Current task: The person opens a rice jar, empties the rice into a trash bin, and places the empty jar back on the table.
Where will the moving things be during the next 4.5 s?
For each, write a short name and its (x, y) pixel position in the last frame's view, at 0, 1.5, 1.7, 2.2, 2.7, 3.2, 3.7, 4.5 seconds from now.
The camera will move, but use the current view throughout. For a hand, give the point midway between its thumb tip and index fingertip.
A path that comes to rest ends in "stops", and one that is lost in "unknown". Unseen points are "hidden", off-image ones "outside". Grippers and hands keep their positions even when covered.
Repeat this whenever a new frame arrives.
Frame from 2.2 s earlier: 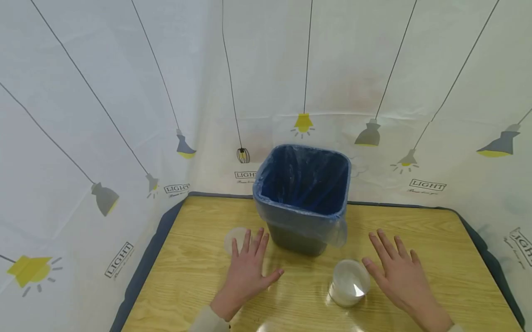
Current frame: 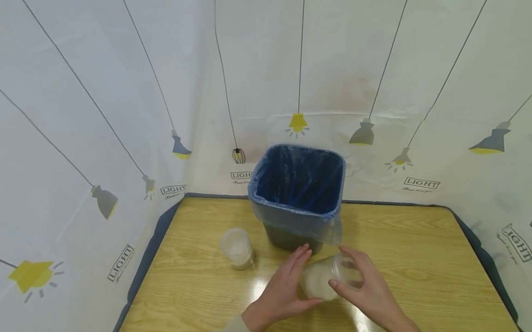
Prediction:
clear plastic rice jar: (324, 279) (316, 266) (315, 265) (317, 265) (321, 269) (320, 270) (318, 272) (316, 274)
clear round jar lid: (347, 272) (330, 260) (330, 259) (332, 256) (334, 259) (333, 260) (332, 262) (332, 264)
left hand: (314, 270) (313, 260) (313, 258) (316, 257) (321, 263) (321, 264) stops
right hand: (332, 258) (331, 243) (332, 240) (325, 239) (326, 245) (325, 247) (324, 249) (323, 252)

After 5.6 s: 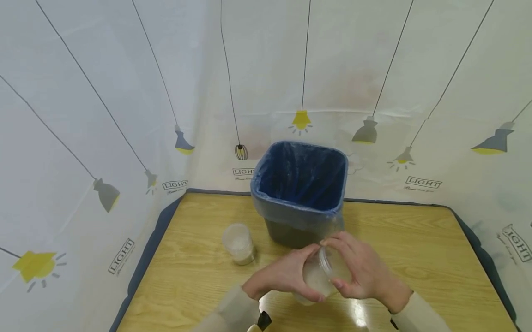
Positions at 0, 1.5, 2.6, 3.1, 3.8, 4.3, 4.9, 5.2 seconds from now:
clear plastic rice jar: (316, 276) (314, 261) stops
clear round jar lid: (333, 266) (333, 256) (330, 260) (333, 258) (334, 260) (332, 261) (333, 253) (334, 257)
left hand: (324, 270) (314, 254) (313, 255) unknown
right hand: (326, 256) (322, 247) (321, 258) (324, 246) (322, 255) (322, 259) (327, 242) (323, 245)

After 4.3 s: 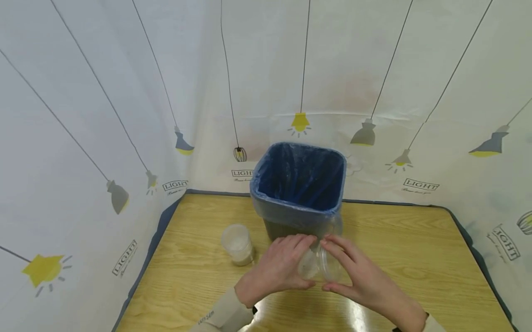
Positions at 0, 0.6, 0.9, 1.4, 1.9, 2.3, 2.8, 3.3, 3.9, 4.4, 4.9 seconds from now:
right hand: (321, 259) (326, 242) (322, 246) (319, 256) (325, 249) (326, 244) (322, 255) (321, 258) (325, 242) (321, 248) (322, 253)

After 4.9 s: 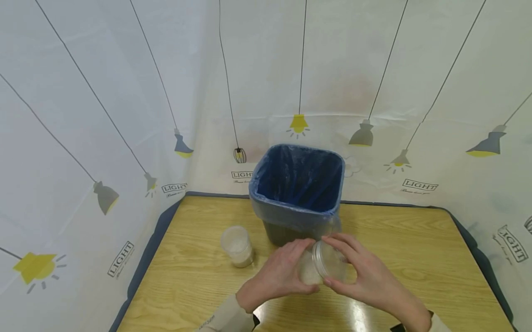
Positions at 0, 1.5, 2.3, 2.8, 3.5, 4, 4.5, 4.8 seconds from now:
clear plastic rice jar: (311, 267) (309, 264) (305, 259) (297, 254) stops
clear round jar lid: (330, 262) (328, 259) (347, 268) (356, 270) (364, 280) stops
left hand: (314, 259) (310, 257) (305, 254) (299, 250) stops
right hand: (321, 254) (322, 252) (338, 261) (348, 259) (353, 265) stops

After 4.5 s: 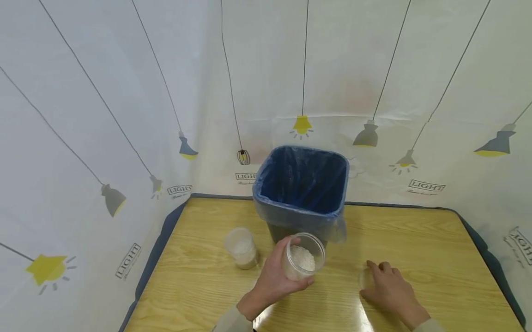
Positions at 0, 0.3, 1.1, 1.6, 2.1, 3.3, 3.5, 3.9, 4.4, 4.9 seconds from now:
clear plastic rice jar: (302, 259) (302, 260) (297, 256) (293, 254) (277, 236) (267, 179) (265, 175) (261, 172) stops
left hand: (304, 255) (302, 255) (299, 252) (295, 251) (281, 232) (266, 181) (263, 176) (260, 171) stops
right hand: (359, 271) (360, 267) (353, 195) (344, 189) stops

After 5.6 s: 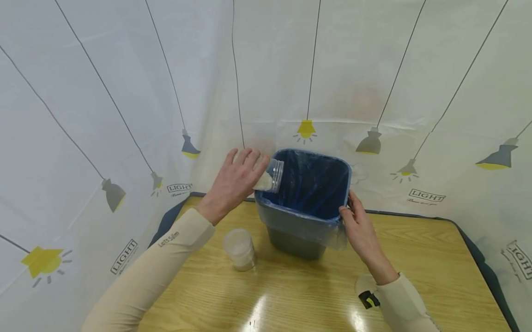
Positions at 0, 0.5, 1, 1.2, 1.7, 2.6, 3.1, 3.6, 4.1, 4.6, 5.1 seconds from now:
clear plastic rice jar: (263, 173) (266, 176) (263, 172) (264, 171) (270, 174) (273, 175) (274, 175) (273, 173) (273, 176) stops

